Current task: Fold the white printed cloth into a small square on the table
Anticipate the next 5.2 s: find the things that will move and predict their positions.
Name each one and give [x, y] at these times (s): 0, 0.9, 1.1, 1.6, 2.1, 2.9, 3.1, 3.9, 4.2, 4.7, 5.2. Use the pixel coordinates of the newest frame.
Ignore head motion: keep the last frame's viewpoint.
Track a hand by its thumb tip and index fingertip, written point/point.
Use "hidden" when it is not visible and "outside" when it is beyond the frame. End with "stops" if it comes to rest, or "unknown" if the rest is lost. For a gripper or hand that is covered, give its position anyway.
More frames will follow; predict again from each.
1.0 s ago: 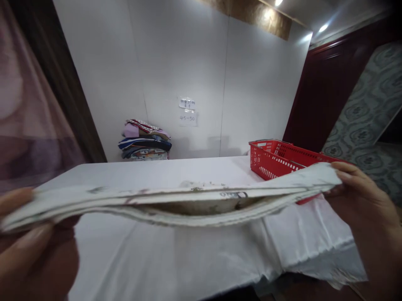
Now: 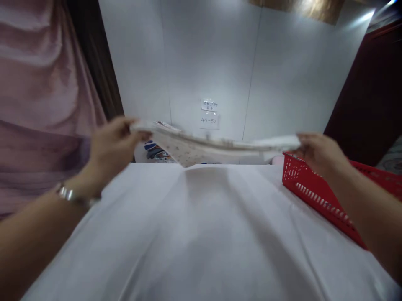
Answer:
white printed cloth: [207, 149] [213, 205] [214, 214] [214, 215] [214, 215] [215, 211] stops

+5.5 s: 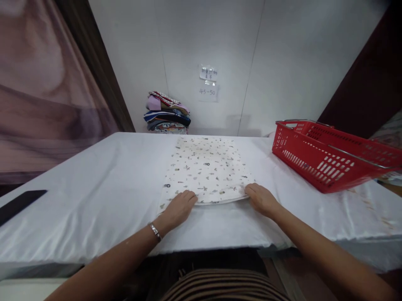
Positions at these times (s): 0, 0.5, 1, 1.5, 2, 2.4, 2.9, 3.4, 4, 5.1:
white printed cloth: [207, 166] [206, 167] [209, 151] [206, 101] [206, 161] [206, 170] [209, 172] [207, 173] [210, 172] [206, 167]
left hand: [191, 201]/[198, 201] [182, 202]/[191, 201] [177, 148]/[184, 148] [164, 82]/[173, 82] [174, 195]/[185, 194] [174, 209]/[185, 206] [163, 214]/[171, 211] [144, 206]/[150, 203] [156, 196]/[156, 198] [172, 177]/[175, 173]
right hand: [251, 195]/[247, 197] [251, 198]/[247, 201] [246, 141]/[245, 145] [265, 93]/[257, 92] [255, 191]/[247, 193] [257, 202]/[248, 202] [261, 205]/[253, 202] [254, 206]/[246, 194] [237, 204]/[232, 193] [228, 167]/[231, 161]

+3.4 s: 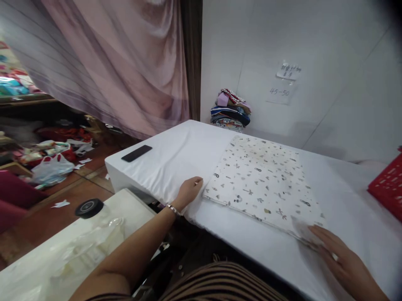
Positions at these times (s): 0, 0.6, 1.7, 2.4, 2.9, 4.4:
white printed cloth: [263, 178] [263, 179] [257, 171] stops
left hand: [201, 183]/[204, 182] [210, 179]/[208, 180] [223, 168]/[226, 166] [236, 136]/[232, 137] [233, 133]/[229, 134] [241, 167]/[241, 163]
right hand: [317, 246]/[308, 225] [287, 229]/[283, 213] [287, 182]/[291, 177] [276, 169]/[280, 165] [276, 170]/[280, 165] [319, 216]/[321, 209]

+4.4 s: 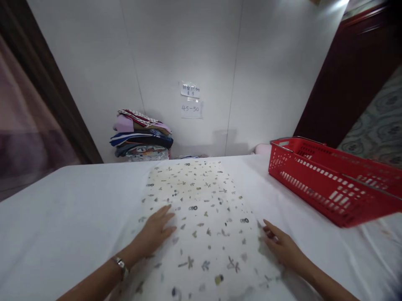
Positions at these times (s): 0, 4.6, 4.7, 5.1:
white printed cloth: [193, 216] [218, 219] [215, 227] [210, 226]
left hand: [173, 227]/[175, 215] outside/[135, 298] outside/[146, 295] outside/[177, 282]

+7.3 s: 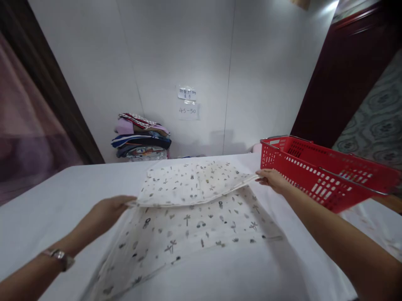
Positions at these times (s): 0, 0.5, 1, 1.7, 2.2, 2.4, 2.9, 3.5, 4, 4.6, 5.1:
white printed cloth: [192, 201] [196, 206] [195, 205] [195, 207] [197, 207] [197, 208] [192, 209] [188, 209] [196, 207] [207, 209] [209, 220]
left hand: [128, 200]/[134, 197] [117, 256]/[128, 242] unknown
right hand: [256, 173]/[256, 173] [275, 212]/[276, 212] [276, 225]/[276, 229] [266, 232]/[262, 232] [247, 234]/[241, 235] [248, 236]/[242, 237] [263, 235]/[254, 233] [273, 229]/[285, 237] [274, 226]/[280, 228] [255, 230]/[251, 220] [178, 267]/[173, 266]

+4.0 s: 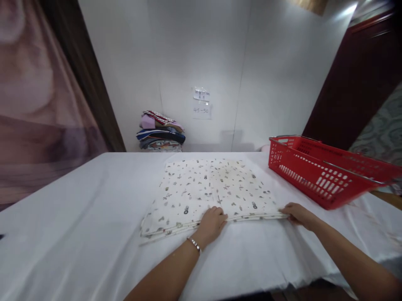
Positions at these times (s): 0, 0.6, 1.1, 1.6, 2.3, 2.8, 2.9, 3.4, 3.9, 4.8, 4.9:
white printed cloth: [209, 189] [218, 190] [221, 195] [220, 194] [217, 194] [220, 193] [220, 193] [219, 192] [217, 190] [200, 191] [199, 191]
left hand: [225, 222]/[225, 223] [198, 235]/[197, 233] [135, 245]/[140, 240] [145, 241]/[151, 236] [139, 244]/[141, 237] [143, 234]/[141, 227] [140, 236]/[139, 227] [138, 238]/[139, 222] [154, 203]/[151, 204] [157, 204]/[156, 206] [157, 204]/[156, 206]
right hand: [277, 210]/[282, 211] [260, 212]/[257, 205] [196, 226]/[192, 227] [167, 234]/[168, 235] [167, 240]/[163, 238] [168, 244]/[158, 242] [168, 246]/[157, 243] [185, 231]/[184, 216] [198, 226]/[194, 213] [163, 187]/[163, 190] [163, 187]/[163, 190]

